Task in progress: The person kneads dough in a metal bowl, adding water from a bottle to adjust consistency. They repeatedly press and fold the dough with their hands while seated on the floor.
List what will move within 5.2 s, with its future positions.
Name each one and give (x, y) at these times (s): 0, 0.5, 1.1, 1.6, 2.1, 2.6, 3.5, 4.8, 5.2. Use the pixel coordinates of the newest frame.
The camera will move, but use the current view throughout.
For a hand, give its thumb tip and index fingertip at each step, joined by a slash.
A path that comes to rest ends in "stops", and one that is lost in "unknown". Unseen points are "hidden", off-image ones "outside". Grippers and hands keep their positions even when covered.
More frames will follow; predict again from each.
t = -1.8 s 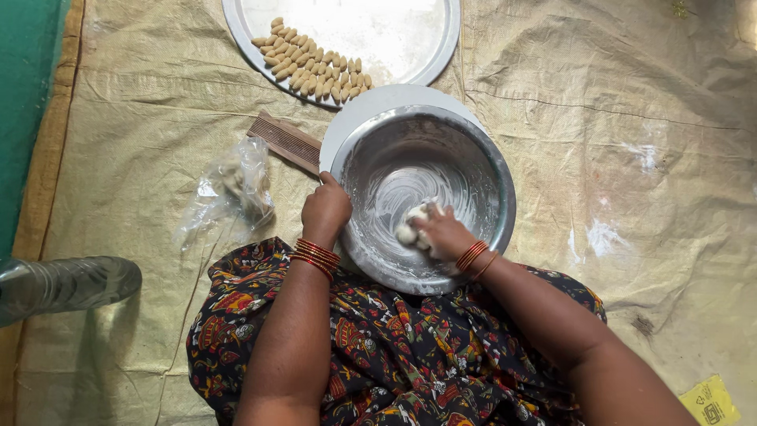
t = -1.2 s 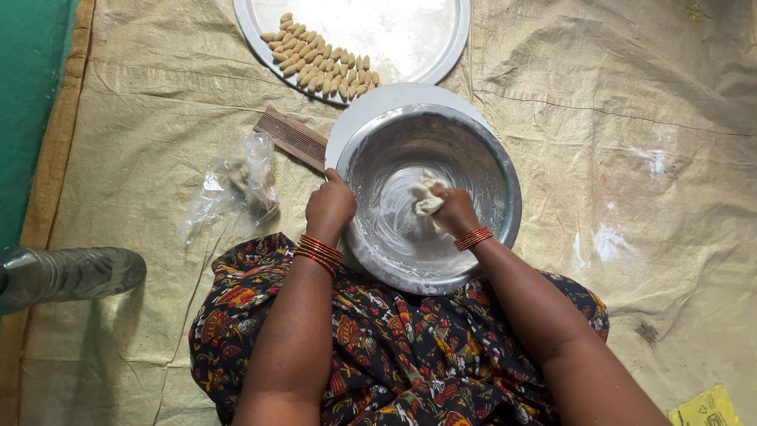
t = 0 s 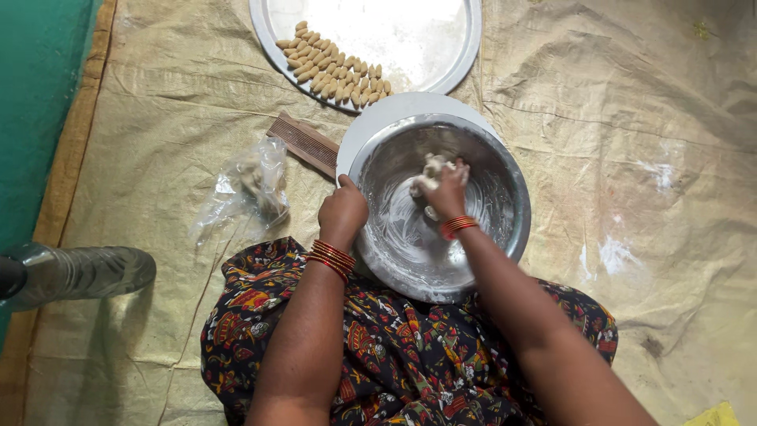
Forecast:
white dough lump: (435, 178) (397, 209) (391, 224) (443, 183) (429, 204) (432, 212) (420, 185) (424, 228) (421, 182)
right hand: (417, 181)/(435, 162) (399, 219)/(391, 205) (399, 237)/(386, 223) (444, 198)/(437, 175) (430, 226)/(428, 205) (434, 238)/(439, 197) (422, 193)/(421, 186) (412, 241)/(421, 206) (403, 199)/(408, 173)

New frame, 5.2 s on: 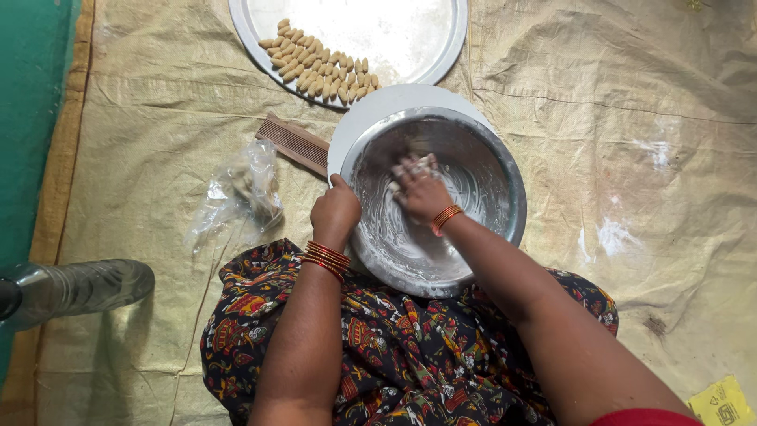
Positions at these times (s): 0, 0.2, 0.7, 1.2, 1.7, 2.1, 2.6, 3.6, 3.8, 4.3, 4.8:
white dough lump: (410, 175) (450, 184) (413, 230) (414, 202) (417, 192) (402, 188) (390, 193) (421, 203) (415, 204) (416, 176) (441, 197)
right hand: (394, 193)/(397, 168) (427, 199)/(433, 170) (421, 244)/(405, 226) (421, 213)/(412, 188) (406, 199)/(427, 159) (385, 213)/(395, 171) (392, 201)/(393, 191) (427, 231)/(408, 203) (422, 210)/(405, 196) (412, 181)/(416, 177) (437, 204)/(438, 201)

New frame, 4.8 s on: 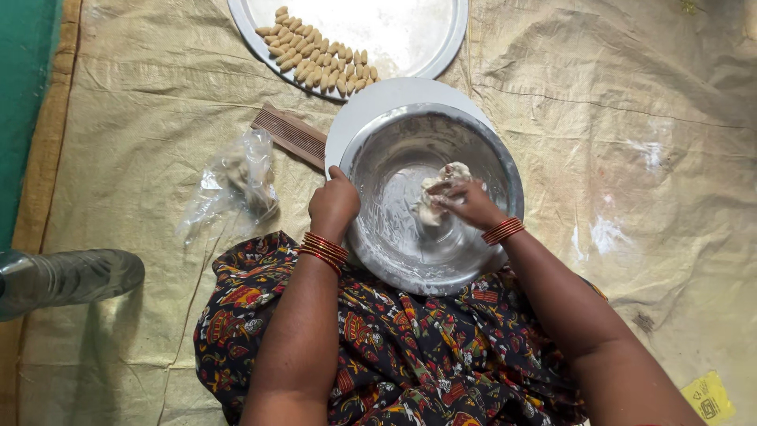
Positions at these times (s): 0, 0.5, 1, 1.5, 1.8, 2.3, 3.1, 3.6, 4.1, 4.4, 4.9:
white dough lump: (440, 193) (431, 198) (416, 181) (425, 185) (428, 193) (426, 184) (421, 179) (419, 187) (441, 185) (436, 183) (433, 175)
right hand: (437, 200)/(437, 198) (435, 208)/(416, 198) (425, 189)/(413, 173) (430, 218)/(432, 196) (424, 203)/(434, 166) (435, 169)/(426, 163) (415, 183)/(411, 177) (415, 186)/(420, 177) (440, 203)/(439, 190) (457, 183)/(455, 172) (458, 202)/(457, 206)

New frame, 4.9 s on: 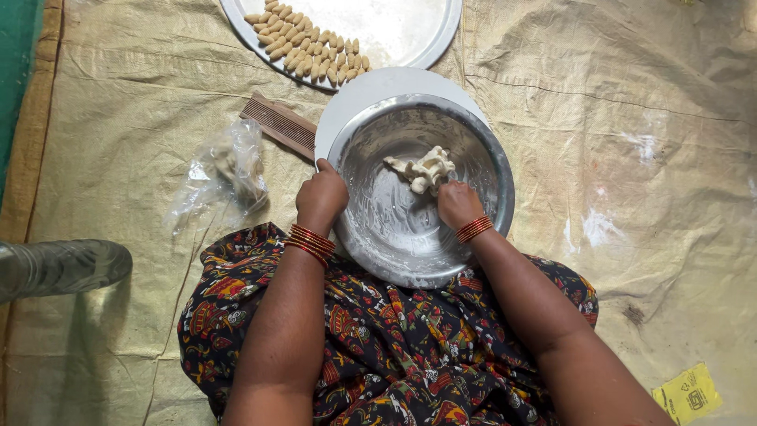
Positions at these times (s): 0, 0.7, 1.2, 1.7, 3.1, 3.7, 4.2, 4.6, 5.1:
white dough lump: (426, 170) (426, 170) (402, 169) (412, 185) (389, 201) (379, 186) (448, 171) (402, 222) (426, 195)
right hand: (449, 196)/(449, 200) (436, 182)/(443, 151) (403, 179)/(400, 163) (422, 186)/(415, 168) (380, 206)/(374, 204) (380, 206)/(362, 189) (436, 181)/(430, 167) (401, 208)/(402, 192) (435, 212)/(428, 189)

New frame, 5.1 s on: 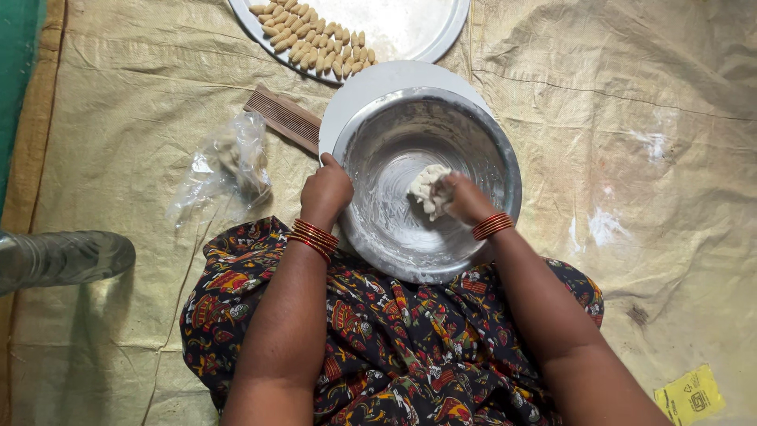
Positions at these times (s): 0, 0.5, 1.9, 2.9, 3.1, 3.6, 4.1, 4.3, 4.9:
white dough lump: (431, 189) (425, 186) (420, 188) (409, 189) (404, 192) (410, 183) (428, 179) (443, 164) (374, 184)
left hand: (339, 176)/(321, 164) (337, 177)/(321, 164) (337, 176)/(323, 167) outside/(529, 391) outside/(516, 395) (463, 394)/(494, 344) (358, 179)/(330, 150) (351, 180)/(331, 159) (348, 177)/(329, 157)
right hand: (440, 207)/(433, 183) (430, 209)/(406, 187) (409, 231)/(418, 193) (416, 207)/(416, 182) (414, 200)/(410, 183) (413, 192)/(414, 170) (432, 173)/(442, 153) (448, 164)/(459, 147) (386, 191)/(381, 186)

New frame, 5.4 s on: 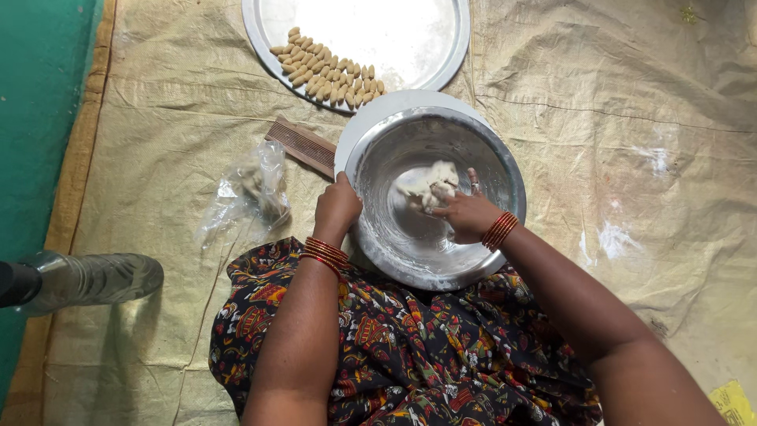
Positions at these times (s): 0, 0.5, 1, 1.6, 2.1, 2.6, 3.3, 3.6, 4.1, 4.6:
white dough lump: (431, 188) (429, 199) (448, 197) (408, 206) (444, 167) (433, 224) (436, 196) (426, 193) (446, 186) (400, 173)
right hand: (449, 228)/(427, 211) (439, 217)/(434, 203) (471, 180)/(480, 169) (397, 227)/(404, 180) (440, 174)/(427, 161) (433, 217)/(426, 200) (435, 226)/(431, 187) (426, 212)/(415, 196) (446, 182)/(446, 169) (395, 191)/(393, 166)

